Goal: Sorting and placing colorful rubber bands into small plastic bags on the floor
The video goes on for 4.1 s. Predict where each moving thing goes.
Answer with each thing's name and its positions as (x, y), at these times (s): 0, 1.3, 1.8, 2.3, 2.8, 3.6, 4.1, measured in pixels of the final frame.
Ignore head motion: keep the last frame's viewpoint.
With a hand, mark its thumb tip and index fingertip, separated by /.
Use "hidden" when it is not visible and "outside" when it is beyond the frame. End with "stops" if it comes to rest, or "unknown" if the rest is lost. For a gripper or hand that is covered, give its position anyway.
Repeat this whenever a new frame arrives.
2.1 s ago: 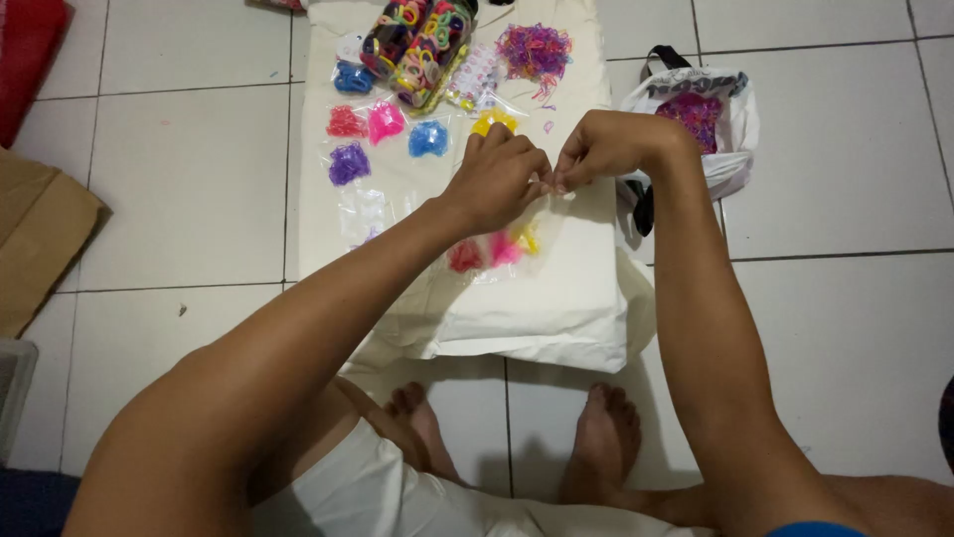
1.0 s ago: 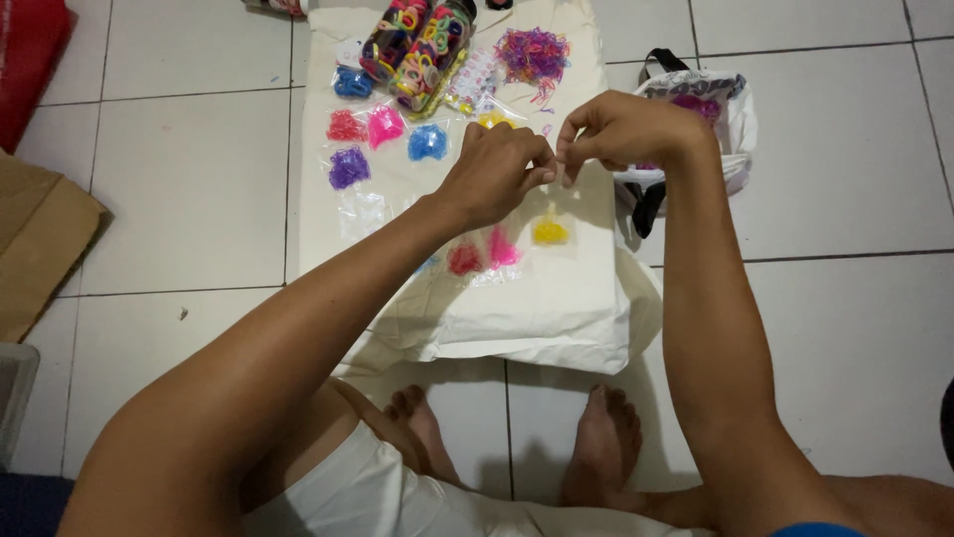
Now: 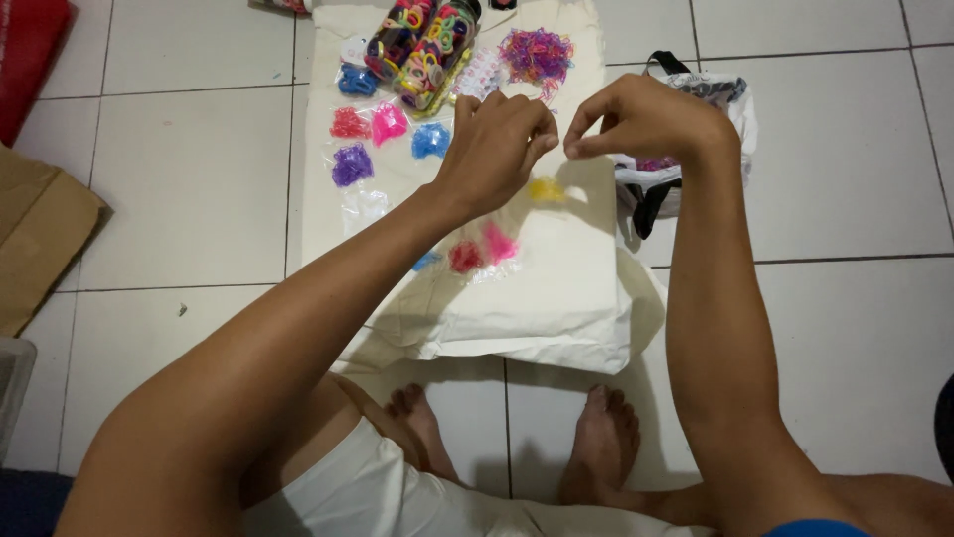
small clear bag of yellow rubber bands: (547, 183) (560, 239) stops
small clear bag of red rubber bands: (465, 252) (465, 252) (465, 252) (468, 255) (474, 234) stops
left hand: (551, 137)/(544, 142) (458, 184)/(467, 172) (478, 207)/(470, 199) (483, 205)/(480, 204) (473, 190)/(481, 196) (499, 198)/(503, 207) (500, 195)/(503, 202)
right hand: (573, 153)/(572, 158) (568, 136)/(560, 141) (554, 141)/(545, 144) (553, 138)/(543, 143) (535, 156)/(538, 164) (545, 164)/(547, 171) (541, 166)/(540, 174)

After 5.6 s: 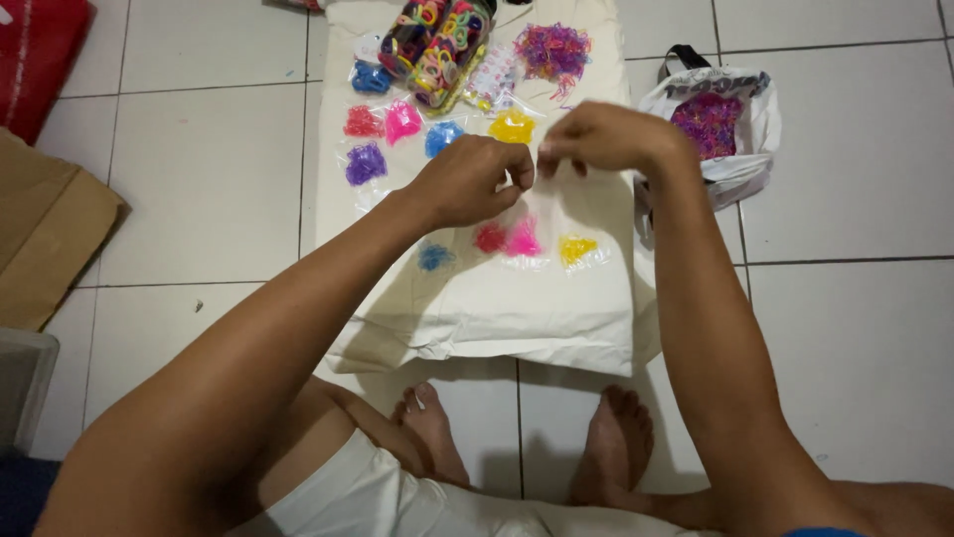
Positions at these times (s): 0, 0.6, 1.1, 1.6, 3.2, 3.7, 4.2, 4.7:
left hand: (513, 191)/(521, 186) (472, 208)/(482, 190) (492, 225)/(487, 189) (496, 204)/(503, 149) unknown
right hand: (545, 149)/(542, 174) (580, 128)/(574, 132) (592, 72)/(577, 65) (598, 96)/(573, 100) (635, 165)/(630, 159) (607, 121)/(599, 121) (598, 143)/(596, 140) (556, 193)/(546, 195)

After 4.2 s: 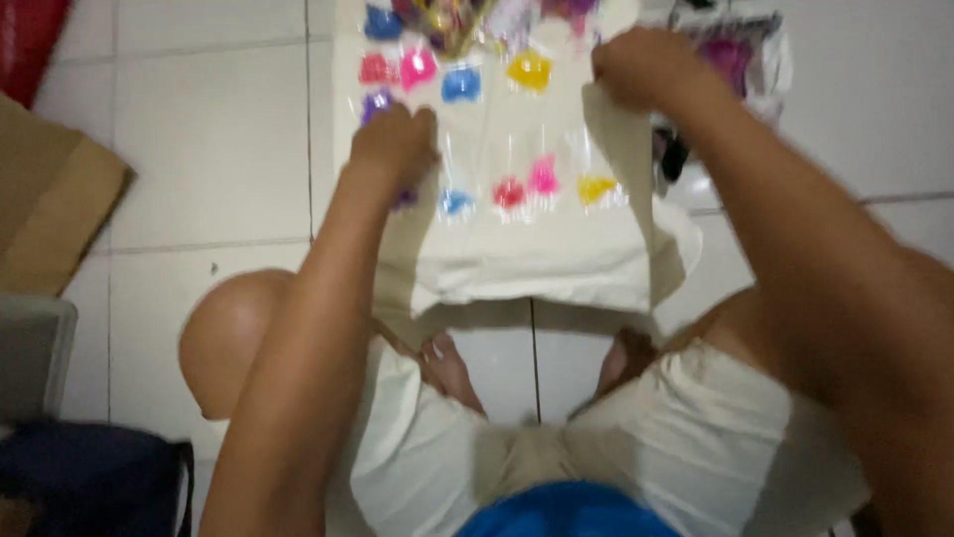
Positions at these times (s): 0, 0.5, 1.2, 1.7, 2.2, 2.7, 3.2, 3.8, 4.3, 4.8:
left hand: (428, 150)/(416, 138) (422, 152)/(451, 154) (458, 135)/(468, 119) (454, 141)/(457, 138) (461, 138)/(461, 138) (433, 137)/(460, 135) (431, 139)/(455, 140) (417, 141)/(441, 143) (423, 142)/(451, 142) (422, 142)/(452, 141)
right hand: (606, 81)/(603, 79) (569, 123)/(559, 126) (495, 121)/(488, 132) (493, 138)/(504, 149) (496, 151)/(497, 158) (546, 68)/(527, 59) (601, 41)/(602, 37) (603, 71)/(597, 57) (596, 73)/(586, 68) (595, 81)/(601, 73)

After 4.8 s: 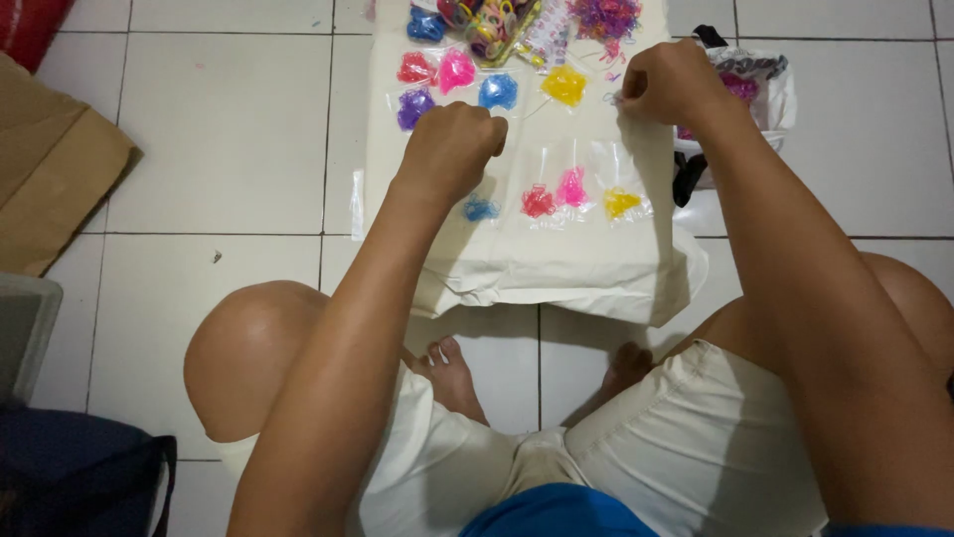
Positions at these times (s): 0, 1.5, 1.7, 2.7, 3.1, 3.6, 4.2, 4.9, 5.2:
small clear bag of purple rubber bands: hidden (434, 200) (434, 200) (472, 145) (456, 126) (484, 136) (455, 164) (442, 197) hidden
left hand: (456, 149)/(485, 150) (422, 171)/(419, 139) (444, 159)/(425, 135) (460, 119)/(468, 101) (445, 89)/(441, 83) (468, 106)/(483, 90) (443, 136)/(436, 111) (417, 159)/(430, 138) (485, 157)/(501, 109)
right hand: (621, 105)/(627, 99) (591, 114)/(583, 112) (591, 117)/(580, 119) (539, 100)/(526, 102) (532, 87)/(520, 93) (526, 91)/(515, 94) (622, 44)/(584, 46) (614, 94)/(616, 94) (617, 85)/(613, 91)

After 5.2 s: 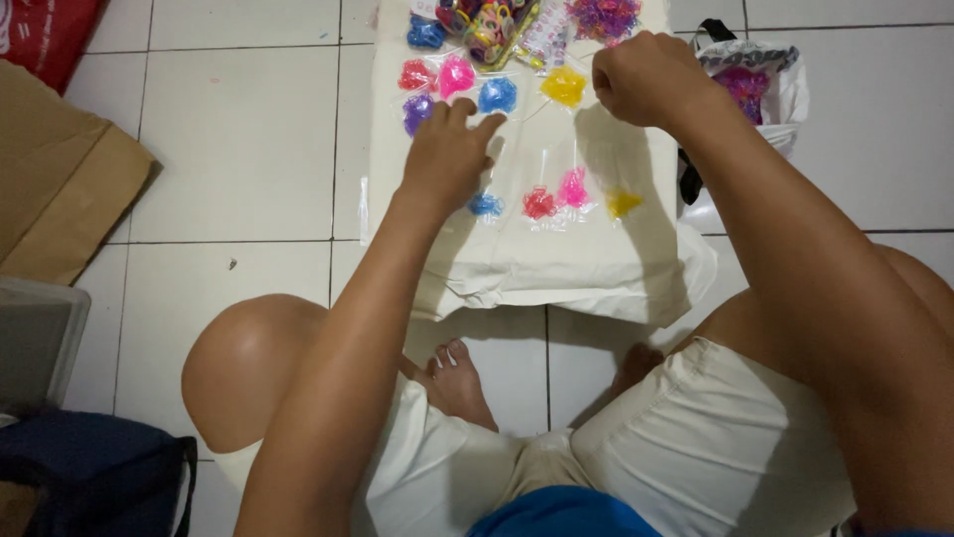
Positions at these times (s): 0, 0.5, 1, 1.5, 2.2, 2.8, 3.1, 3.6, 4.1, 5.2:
small clear bag of blue rubber bands: (486, 201) (482, 207) (503, 187) (502, 188) (510, 188) (510, 180) (501, 190) stops
left hand: (484, 161)/(498, 113) (482, 179)/(492, 150) (508, 149)/(516, 148) (511, 137)/(517, 133) (518, 144)/(526, 139) (478, 140)/(501, 139) (500, 145)/(502, 142) (493, 150)/(495, 129) (470, 144)/(488, 130) (423, 159)/(455, 163)
right hand: (613, 84)/(611, 90) (609, 96)/(608, 108) (543, 132)/(536, 138) (535, 121)/(531, 129) (542, 137)/(533, 140) (655, 80)/(624, 67) (626, 74)/(616, 76) (624, 92)/(620, 93) (594, 106)/(584, 95) (532, 134)/(523, 122)

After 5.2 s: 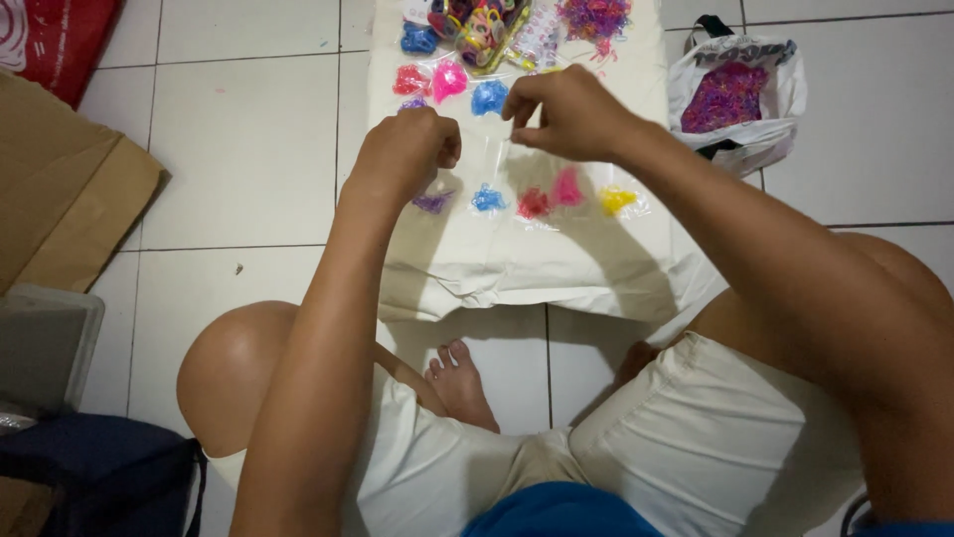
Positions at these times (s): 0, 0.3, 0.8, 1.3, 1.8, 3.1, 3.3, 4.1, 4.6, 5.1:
small clear bag of pink rubber bands: (566, 185) (566, 185) (566, 185) (566, 185) (566, 185) (566, 185) (566, 185) (581, 190) (592, 173) (597, 196)
left hand: (412, 163)/(444, 166) (409, 161)/(449, 164) (412, 158)/(448, 162) (395, 160)/(421, 149) (428, 146)/(422, 125) (578, 172)/(583, 138) (565, 178)/(579, 155) (587, 158)/(586, 146) (591, 138)/(586, 138) (577, 162)/(574, 163)
right hand: (518, 135)/(508, 124) (484, 160)/(477, 145) (474, 151)/(475, 141) (640, 66)/(619, 61) (604, 78)/(603, 86) (656, 119)/(640, 124) (642, 123)/(634, 129) (605, 130)/(595, 155) (613, 152)/(611, 158) (646, 102)/(606, 105)

